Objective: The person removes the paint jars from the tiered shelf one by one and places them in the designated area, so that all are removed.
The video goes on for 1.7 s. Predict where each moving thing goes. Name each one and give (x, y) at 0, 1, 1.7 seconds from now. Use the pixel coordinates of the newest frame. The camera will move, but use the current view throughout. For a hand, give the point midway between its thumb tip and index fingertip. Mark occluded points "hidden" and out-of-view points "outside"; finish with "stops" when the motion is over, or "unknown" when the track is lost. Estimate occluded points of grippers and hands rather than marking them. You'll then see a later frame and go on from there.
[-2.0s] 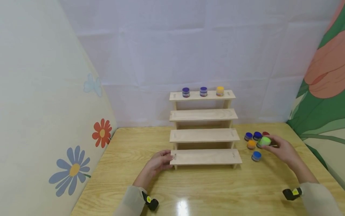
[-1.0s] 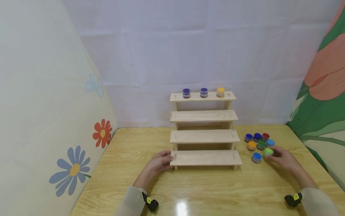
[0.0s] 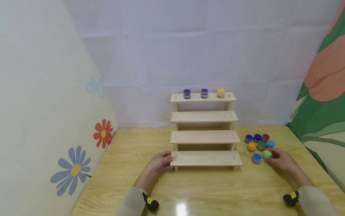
right hand: (253, 152) (241, 115) (221, 95)

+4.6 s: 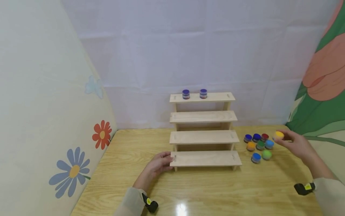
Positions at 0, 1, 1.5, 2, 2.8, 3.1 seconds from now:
yellow paint jar: (279, 136) (278, 153) (277, 154) (277, 155) (277, 155) hidden
right hand: (262, 134) (263, 150) (262, 150) (265, 140) (234, 105) (224, 98)

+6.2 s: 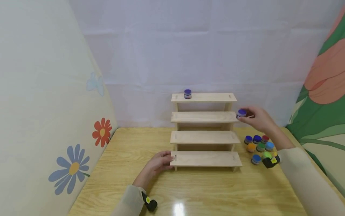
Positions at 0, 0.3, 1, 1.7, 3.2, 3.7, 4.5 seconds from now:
purple paint jar: hidden (251, 125) (263, 147) (267, 158) (262, 171) stops

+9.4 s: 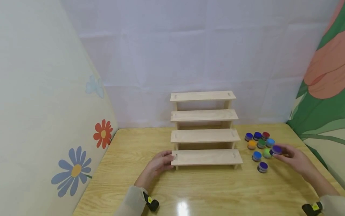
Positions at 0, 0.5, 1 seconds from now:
purple paint jar: (275, 151) (275, 159) (274, 164)
right hand: (261, 149) (261, 157) (259, 161)

